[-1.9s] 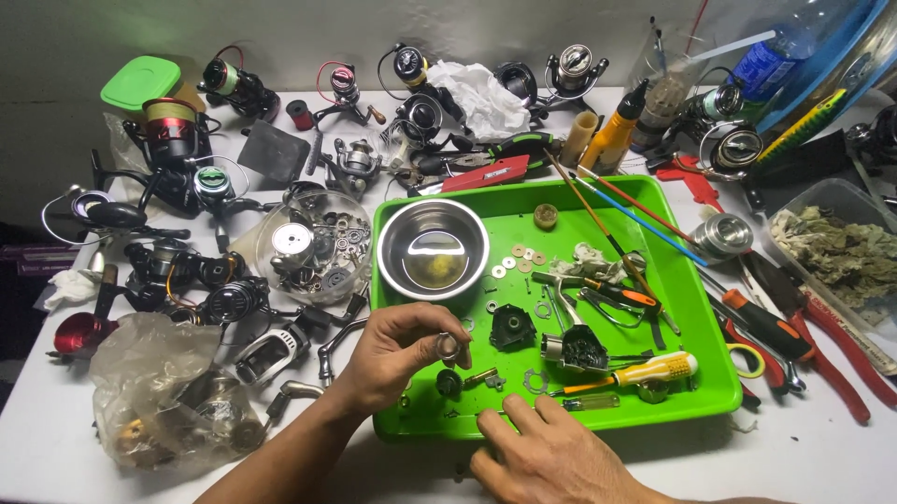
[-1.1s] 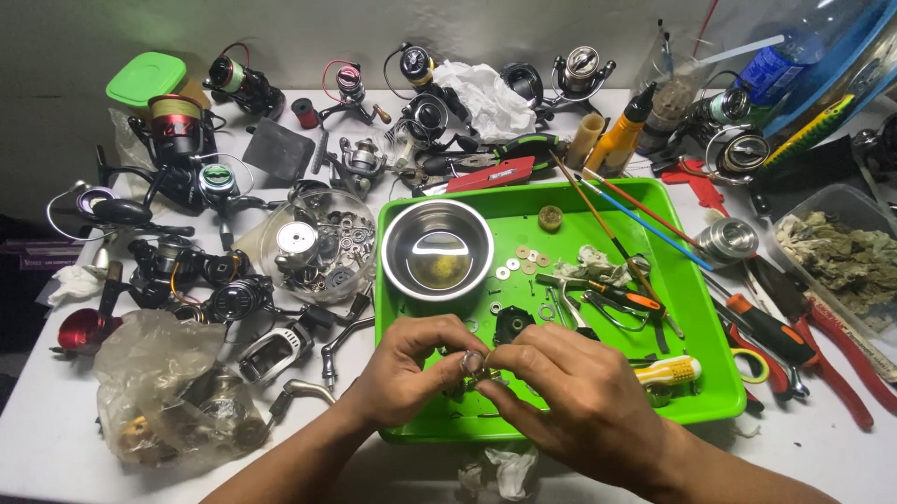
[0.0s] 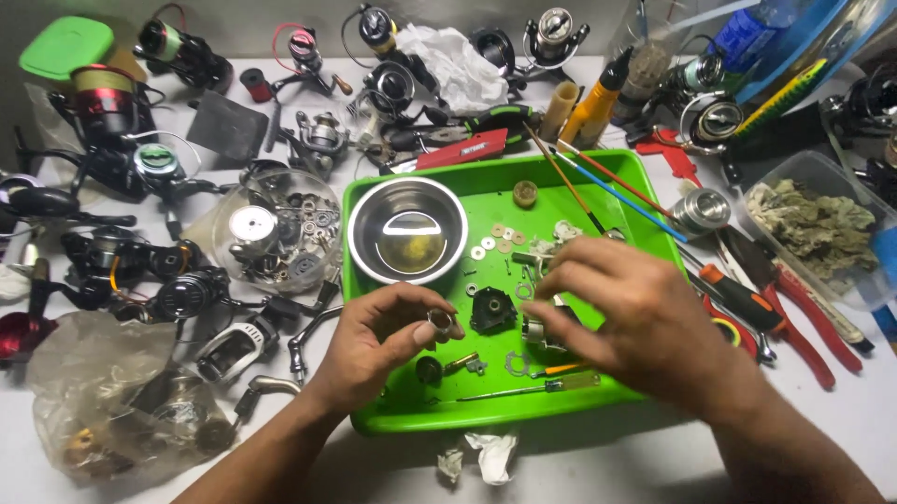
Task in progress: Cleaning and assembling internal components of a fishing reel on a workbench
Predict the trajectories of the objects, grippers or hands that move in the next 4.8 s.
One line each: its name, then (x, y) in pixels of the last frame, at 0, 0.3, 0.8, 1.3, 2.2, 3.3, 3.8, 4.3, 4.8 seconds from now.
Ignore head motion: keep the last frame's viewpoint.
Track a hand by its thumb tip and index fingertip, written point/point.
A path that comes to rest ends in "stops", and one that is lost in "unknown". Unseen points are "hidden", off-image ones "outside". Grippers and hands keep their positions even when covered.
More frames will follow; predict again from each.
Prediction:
small metal ring bearing: (440, 321) (441, 322) (433, 307) (437, 311) (444, 314) (512, 393) (490, 366) (494, 386) (507, 314)
small dark sandpaper piece: hidden hidden hidden hidden hidden (550, 353) (517, 343) (562, 318) (515, 310)
yellow-handled screwdriver: (566, 368) (566, 368) (566, 368) (651, 346) (662, 353) stops
left hand: (434, 329)/(448, 312) (436, 330)/(449, 313) (426, 314)/(439, 297) (435, 320)/(446, 301) (438, 323)/(451, 305) (511, 402)/(525, 382) (480, 371)/(501, 360) (485, 399)/(509, 373) (502, 326)/(508, 311)
right hand: (526, 310)/(544, 304) (625, 258)/(641, 259) (650, 316)/(660, 307) (633, 335)/(656, 315) (636, 335)/(647, 341) (568, 349)/(573, 346) (524, 359)/(494, 332) (567, 324)/(579, 319) (525, 312)/(527, 307)

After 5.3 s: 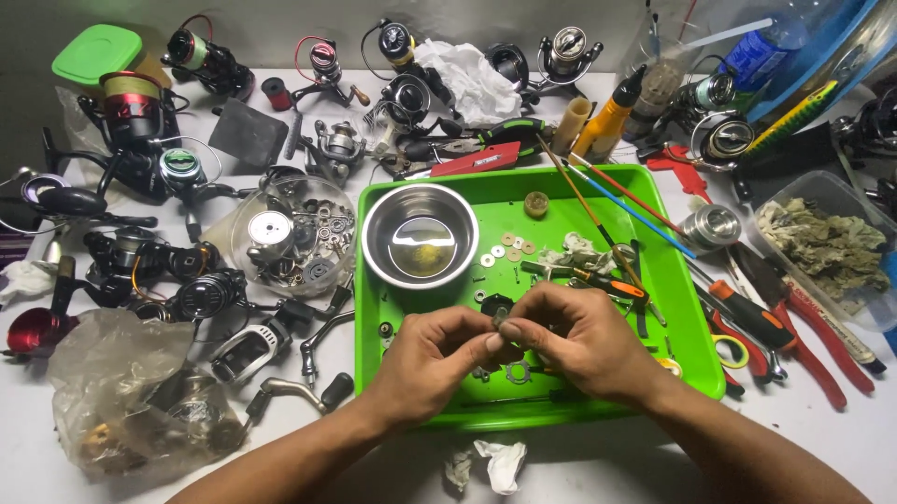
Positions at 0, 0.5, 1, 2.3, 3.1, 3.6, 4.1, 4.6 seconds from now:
small metal ring bearing: (502, 322) (513, 307) (519, 299) (510, 302) (509, 304) (514, 301) (510, 311) (508, 315)
small dark sandpaper piece: (502, 316) (516, 306) (520, 305) (512, 307) stops
left hand: (502, 342)/(507, 341) (517, 307)/(522, 311) (517, 296)/(520, 308) (508, 303)/(515, 308) (504, 294)/(507, 311) (514, 311)/(511, 317) (512, 317)/(509, 329) (509, 317)/(508, 336)
right hand: (504, 331)/(508, 333) (523, 307)/(519, 313) (523, 296)/(522, 308) (517, 300)/(513, 303) (525, 297)/(515, 278) (518, 296)/(515, 312) (516, 301)/(513, 319) (514, 306)/(512, 323)

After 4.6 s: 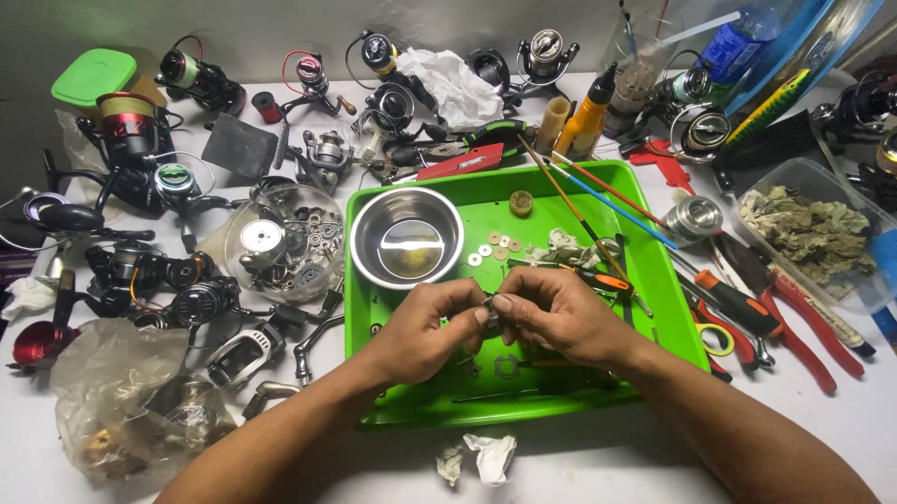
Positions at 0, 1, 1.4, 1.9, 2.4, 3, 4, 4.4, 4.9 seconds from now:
small metal ring bearing: (489, 311) hidden hidden (485, 313) (483, 299) hidden (468, 274) (481, 296) (483, 306)
small dark sandpaper piece: (493, 302) hidden hidden hidden (487, 306) hidden (502, 280) (484, 284) (487, 300)
left hand: (490, 312)/(490, 331) (495, 323)/(492, 331) (490, 314)/(493, 321) (497, 316)/(491, 325) (482, 302)/(486, 318) (482, 304)/(490, 311) (462, 276)/(466, 291) (490, 305)/(487, 319) (480, 306)/(486, 315)
right hand: (496, 301)/(495, 319) (488, 310)/(499, 332) (489, 307)/(500, 333) (486, 302)/(498, 322) (488, 297)/(489, 313) (485, 290)/(489, 325) (505, 273)/(485, 266) (489, 286)/(487, 306) (487, 296)/(490, 311)

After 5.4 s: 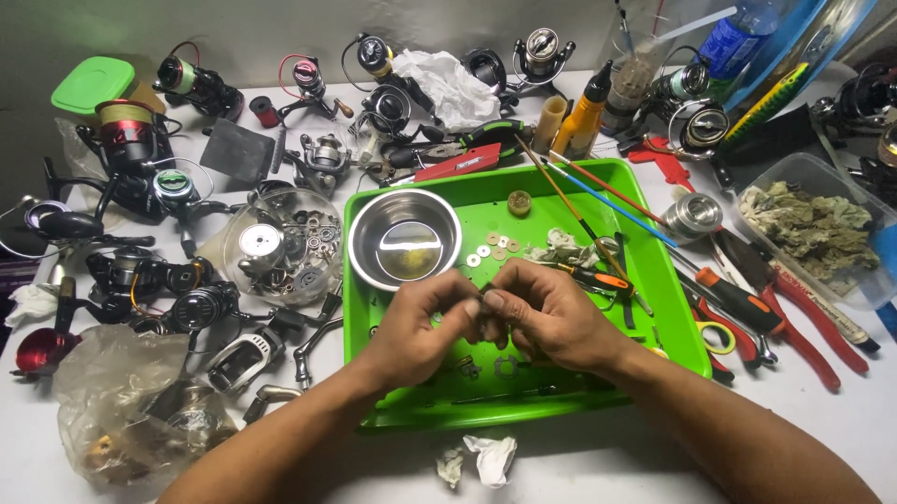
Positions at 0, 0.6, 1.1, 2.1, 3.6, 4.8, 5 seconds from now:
small metal ring bearing: (478, 300) (479, 298) (480, 296) (485, 305) (482, 306) (483, 315) (484, 320)
left hand: (479, 306)/(490, 312) (486, 318)/(486, 318) (475, 300)/(484, 305) (490, 317)/(485, 318) (494, 312)/(493, 317) (487, 324)/(485, 322) (489, 328)/(486, 327)
right hand: (486, 296)/(485, 308) (481, 299)/(490, 320) (485, 298)/(482, 312) (488, 298)/(495, 319) (489, 298)/(492, 317) (484, 311)/(490, 327) (482, 317)/(492, 333)

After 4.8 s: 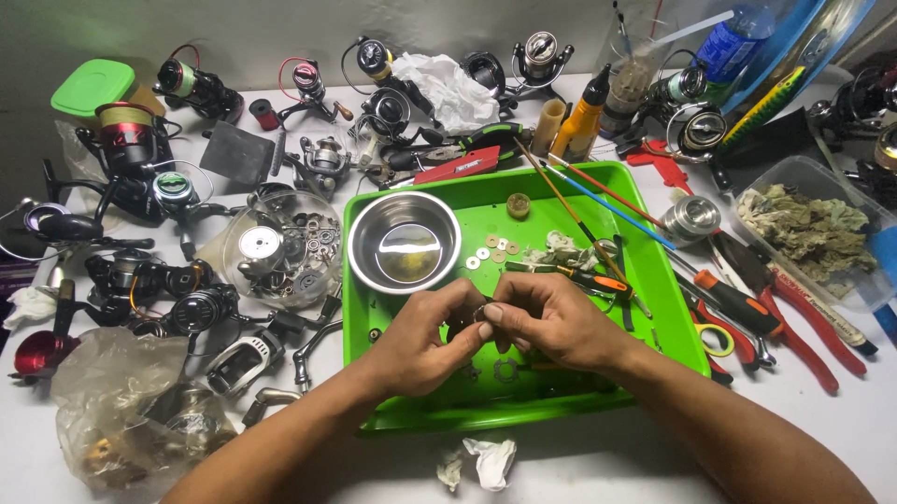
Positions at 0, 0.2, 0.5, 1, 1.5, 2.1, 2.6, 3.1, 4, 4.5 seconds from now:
small metal ring bearing: (482, 316) (483, 321) (484, 320) (485, 318) (486, 316) (486, 321) (484, 307) (470, 289) (486, 316) (485, 311)
small dark sandpaper piece: (488, 307) hidden hidden hidden hidden hidden (490, 304) (505, 278) (494, 295) (488, 304)
left hand: (487, 325)/(484, 323) (488, 329)/(485, 329) (491, 331)/(489, 331) (489, 328)/(484, 327) (491, 331)/(484, 326) (493, 334)/(486, 329) (484, 317)/(483, 325) (464, 293)/(470, 301) (487, 323)/(484, 332) (485, 319)/(482, 329)
right hand: (484, 313)/(489, 328) (481, 318)/(491, 334) (484, 320)/(494, 337) (483, 318)/(493, 333) (490, 318)/(496, 335) (489, 321)/(495, 336) (497, 304)/(493, 325) (509, 283)/(507, 280) (487, 314)/(489, 326) (489, 307)/(489, 318)

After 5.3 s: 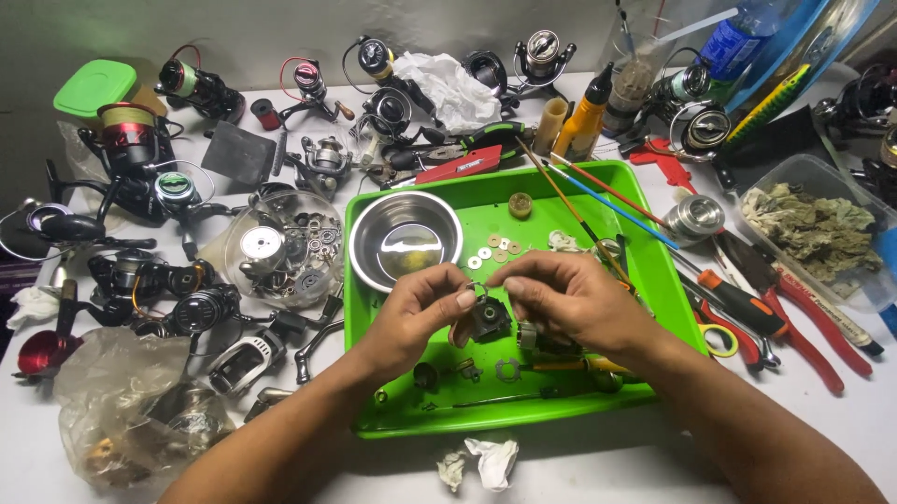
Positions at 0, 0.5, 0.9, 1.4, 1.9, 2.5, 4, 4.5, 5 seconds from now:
small metal ring bearing: (476, 293) (484, 306) (490, 314) (489, 312) (489, 313) (481, 303) (487, 327) (482, 315) (495, 319)
small dark sandpaper piece: (503, 286) (490, 314) (492, 308) (491, 306) (493, 307) (499, 300) (495, 326) (513, 310) (502, 317)
left hand: (474, 295)/(473, 310) (490, 316)/(485, 326) (491, 320)/(493, 328) (489, 320)/(493, 325) (489, 319)/(496, 322) (483, 307)/(494, 310) (483, 322)/(497, 326) (481, 318)/(496, 313) (492, 328)/(495, 324)
right hand: (512, 289)/(492, 286) (495, 302)/(491, 293) (492, 305)/(489, 314) (495, 304)/(492, 314) (495, 308)/(491, 318) (506, 299)/(493, 308) (499, 331)/(498, 332) (515, 310)/(504, 313) (505, 317)/(499, 312)

